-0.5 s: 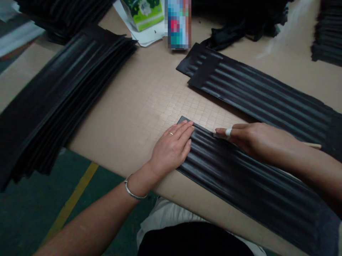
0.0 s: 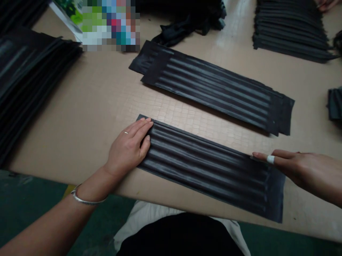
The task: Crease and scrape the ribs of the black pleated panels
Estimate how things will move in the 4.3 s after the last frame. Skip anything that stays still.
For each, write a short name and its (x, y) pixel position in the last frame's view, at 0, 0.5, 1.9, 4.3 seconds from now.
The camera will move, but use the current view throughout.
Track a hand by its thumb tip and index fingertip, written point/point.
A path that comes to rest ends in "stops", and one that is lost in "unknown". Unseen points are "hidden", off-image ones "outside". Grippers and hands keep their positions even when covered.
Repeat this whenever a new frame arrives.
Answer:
black ribbed panel: (206, 167) (207, 169) (199, 167) (192, 177)
wooden-handled scraper: (228, 144) (252, 162) hidden (195, 151)
left hand: (150, 139)/(156, 123) (150, 137)/(154, 121) stops

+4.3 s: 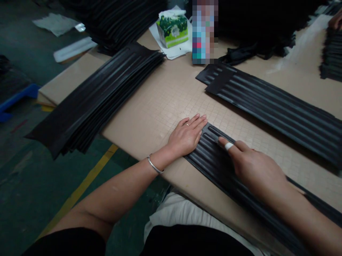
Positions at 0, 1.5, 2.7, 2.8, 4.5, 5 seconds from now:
black ribbed panel: (243, 186) (250, 193) (254, 186) (252, 183) (250, 191) (257, 185)
wooden-handled scraper: (254, 162) (243, 158) (275, 197) (278, 201) (238, 154) (236, 163)
right hand: (233, 155)/(218, 139) (219, 149)/(210, 138) unknown

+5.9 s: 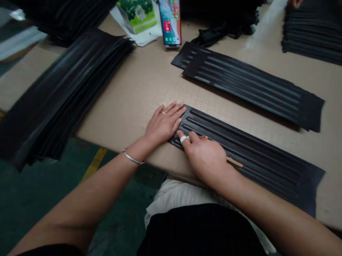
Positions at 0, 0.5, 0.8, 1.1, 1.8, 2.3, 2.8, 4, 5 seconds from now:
black ribbed panel: (240, 153) (235, 151) (239, 154) (238, 149) (236, 153) (236, 152) (218, 146) (226, 147) (219, 147)
wooden-handled scraper: (216, 154) (317, 203) (272, 177) (217, 147) (299, 193) outside (299, 170) (316, 174) (316, 174)
left hand: (180, 120)/(187, 110) (181, 120)/(187, 108) (180, 120)/(185, 109) (180, 122)/(186, 110) (181, 121)/(185, 108) (217, 137)/(223, 121) (244, 174)/(253, 147) (265, 151)/(268, 138) unknown
right hand: (189, 145)/(180, 134) (321, 213)/(281, 183) unknown

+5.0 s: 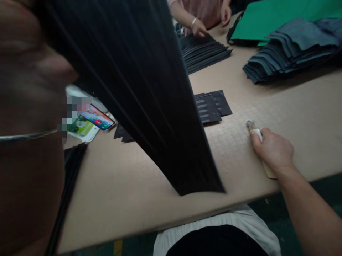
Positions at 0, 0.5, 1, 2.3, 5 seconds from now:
black ribbed panel: (176, 176) (178, 176) (174, 181) (184, 178) (167, 180)
wooden-handled scraper: (260, 144) (262, 145) (229, 139) (259, 141) (259, 141)
right hand: (254, 134)/(260, 139) (256, 134)/(263, 140) (226, 140)/(232, 143) (207, 151)/(205, 141) unknown

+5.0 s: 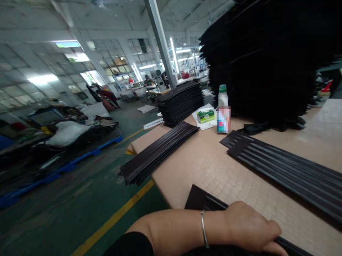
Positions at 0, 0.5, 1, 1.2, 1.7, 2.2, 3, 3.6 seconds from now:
black ribbed panel: (256, 238) (163, 140) (168, 146) stops
black ribbed panel: (289, 174) (289, 174) (316, 187) (319, 199) outside outside outside outside
left hand: outside/(265, 233) (165, 133)/(160, 127) (187, 148)/(187, 144) (209, 172)/(214, 170) outside/(278, 242) outside/(298, 252) (267, 239)/(278, 233) (219, 200)/(227, 195)

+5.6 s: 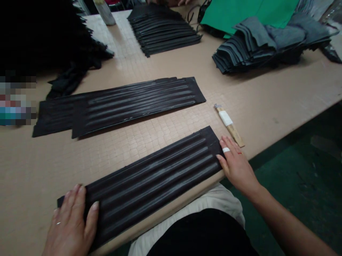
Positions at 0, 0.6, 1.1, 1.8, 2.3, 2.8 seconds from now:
black ribbed panel: (152, 185) (154, 186) (169, 174) (144, 188) (156, 183) (149, 184)
right hand: (217, 156)/(219, 140) (223, 151)/(224, 150) (228, 152)/(229, 152) (157, 183)/(148, 164) (127, 180)/(123, 175) (180, 148)/(181, 145)

